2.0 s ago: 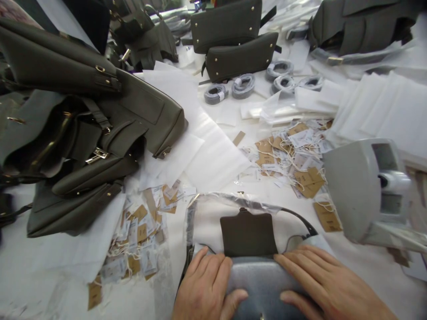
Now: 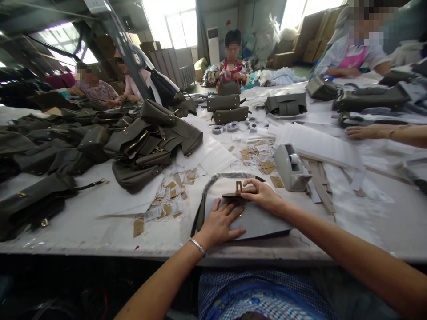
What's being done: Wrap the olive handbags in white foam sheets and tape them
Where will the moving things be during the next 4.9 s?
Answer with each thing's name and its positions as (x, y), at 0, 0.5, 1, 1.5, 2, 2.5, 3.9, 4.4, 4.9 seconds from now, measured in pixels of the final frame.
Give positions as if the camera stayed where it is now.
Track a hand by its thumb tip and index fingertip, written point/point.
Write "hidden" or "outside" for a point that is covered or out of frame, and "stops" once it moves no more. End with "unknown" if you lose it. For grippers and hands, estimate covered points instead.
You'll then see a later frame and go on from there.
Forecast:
olive handbag: (244, 213) (240, 214) (239, 216) (235, 215) (244, 213) (240, 213) hidden hidden (241, 214)
large white foam sheet: (248, 219) (244, 218) (241, 220) (236, 220) (247, 217) (241, 217) hidden hidden (244, 217)
folded white foam pad: hidden hidden hidden hidden hidden hidden (276, 127) (256, 113) (264, 206)
left hand: (245, 232)/(244, 209) (245, 232)/(239, 215) (240, 236)/(250, 233) (242, 240)/(252, 229) (239, 235)/(249, 229) (238, 236)/(249, 229) unknown
right hand: (241, 194)/(242, 187) (248, 210)/(238, 214) (246, 216)/(238, 219) (239, 217)/(239, 217) (281, 199)/(274, 199) (349, 199)/(349, 195) (263, 138)/(261, 133) (261, 120)/(259, 122) (252, 218)/(239, 197)

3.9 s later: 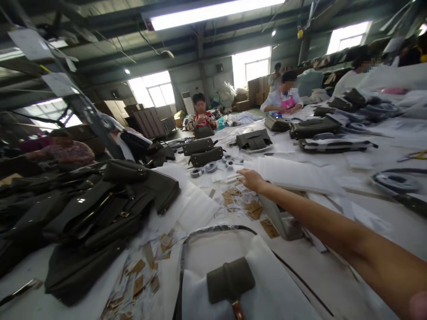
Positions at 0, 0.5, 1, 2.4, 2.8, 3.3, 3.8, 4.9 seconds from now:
olive handbag: hidden hidden (235, 310) outside (236, 318) (232, 318) (235, 313) (236, 317)
large white foam sheet: hidden hidden (240, 318) outside outside outside outside outside
folded white foam pad: (246, 173) (230, 164) (260, 294) outside (241, 318) (237, 312) (237, 316) outside
right hand: (240, 180)/(237, 174) (233, 162)/(231, 164) (252, 319)/(227, 278) outside/(227, 316) outside/(231, 302) outside/(229, 306) outside (252, 316)/(219, 292)

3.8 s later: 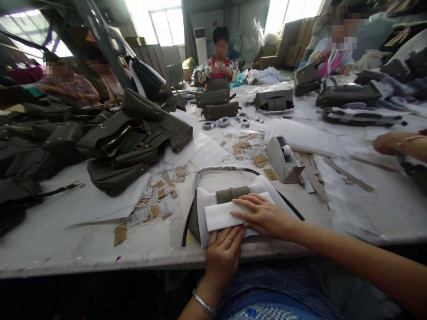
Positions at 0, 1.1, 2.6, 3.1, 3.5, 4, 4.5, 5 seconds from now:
olive handbag: (237, 210) (237, 213) (239, 209) (239, 211) (239, 212) (239, 213) (240, 217) (239, 199)
large white foam sheet: (239, 214) (239, 217) (241, 213) (241, 215) (240, 216) (240, 217) (235, 215) (224, 200)
folded white foam pad: (238, 212) (237, 219) (241, 215) (240, 215) (239, 215) (238, 215) (233, 213) (222, 201)
short thin foam strip: hidden hidden hidden (238, 134) (260, 149) (287, 204) hidden hidden
left hand: (237, 242)/(246, 229) (235, 244)/(245, 229) (251, 232)/(246, 211) unknown
right hand: (245, 226)/(231, 214) (248, 215)/(227, 200) (246, 205)/(238, 204) (233, 134)/(233, 136) (274, 165)/(270, 162) (301, 215)/(291, 206) (295, 224)/(278, 211) (285, 201)/(283, 186)

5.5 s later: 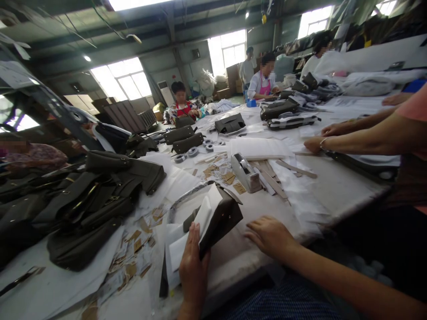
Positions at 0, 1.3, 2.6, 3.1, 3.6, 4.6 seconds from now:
olive handbag: (207, 227) (212, 233) (215, 230) (219, 231) (216, 228) (213, 234)
large white foam sheet: (195, 231) (214, 235) (216, 234) (217, 233) (219, 232) (215, 234)
folded white foam pad: (193, 232) (212, 232) (213, 233) (215, 234) (214, 235) (211, 232)
long white foam strip: hidden hidden hidden (347, 266) (294, 242) (228, 252)
left hand: (203, 246)/(195, 225) (213, 246)/(222, 228) (232, 253)/(228, 228) (236, 253)/(231, 228) (222, 254)/(223, 230) (222, 263)/(225, 228)
right hand: (243, 237)/(243, 228) (257, 262)/(245, 241) (318, 266)/(311, 267) (347, 268)/(342, 260) (333, 283)/(305, 276) (244, 247)/(235, 244)

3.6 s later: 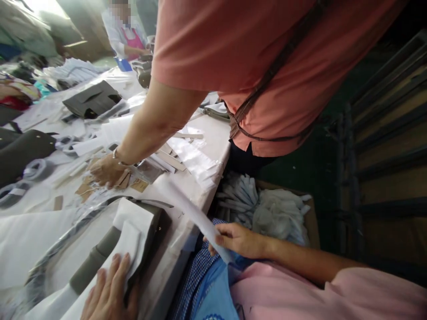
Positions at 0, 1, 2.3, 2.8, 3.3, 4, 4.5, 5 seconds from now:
olive handbag: (110, 267) (102, 284) (106, 280) (102, 280) (106, 278) (103, 278) (105, 279) (98, 285)
large white foam sheet: (117, 267) (105, 282) (111, 280) (108, 279) (112, 276) (109, 279) (111, 279) (104, 284)
folded white foam pad: (110, 277) (97, 285) (106, 280) (105, 280) (106, 278) (99, 286) (105, 279) (101, 284)
long white foam strip: (192, 213) (137, 279) (107, 209) (112, 206) (92, 217) (110, 233) stops
left hand: (133, 285)/(125, 257) (133, 298)/(115, 262) (138, 266)/(131, 248) (136, 265)/(128, 250) (136, 266)/(130, 248) (133, 267)/(120, 251) (137, 265)/(131, 246) (145, 264)/(129, 246)
right hand: (214, 234)/(204, 237) (145, 264)/(136, 269) (100, 221)/(108, 212) (106, 218)/(114, 211) (81, 234)/(93, 221) (149, 241)/(120, 261) (148, 266)/(135, 267) (151, 249)/(122, 247)

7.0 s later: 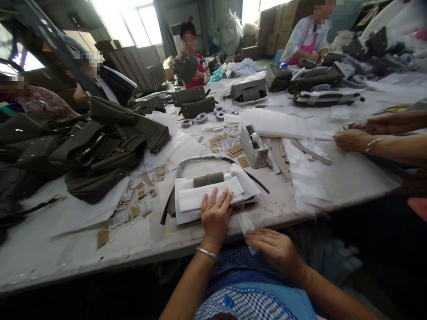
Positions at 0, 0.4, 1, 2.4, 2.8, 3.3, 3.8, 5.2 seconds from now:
long white foam strip: (248, 229) (238, 214) (232, 190) (233, 191) (234, 190) (234, 192) (235, 194) (234, 189)
piece of clear tape: hidden hidden hidden (262, 145) (266, 158) (252, 181) (230, 189) hidden
right hand: (258, 245)/(245, 244) (249, 216)/(239, 218) (227, 187)/(229, 188) (266, 143)/(266, 149) (265, 159)/(267, 164) (256, 182)/(254, 185) (233, 188)/(232, 189) (224, 173)/(221, 169)

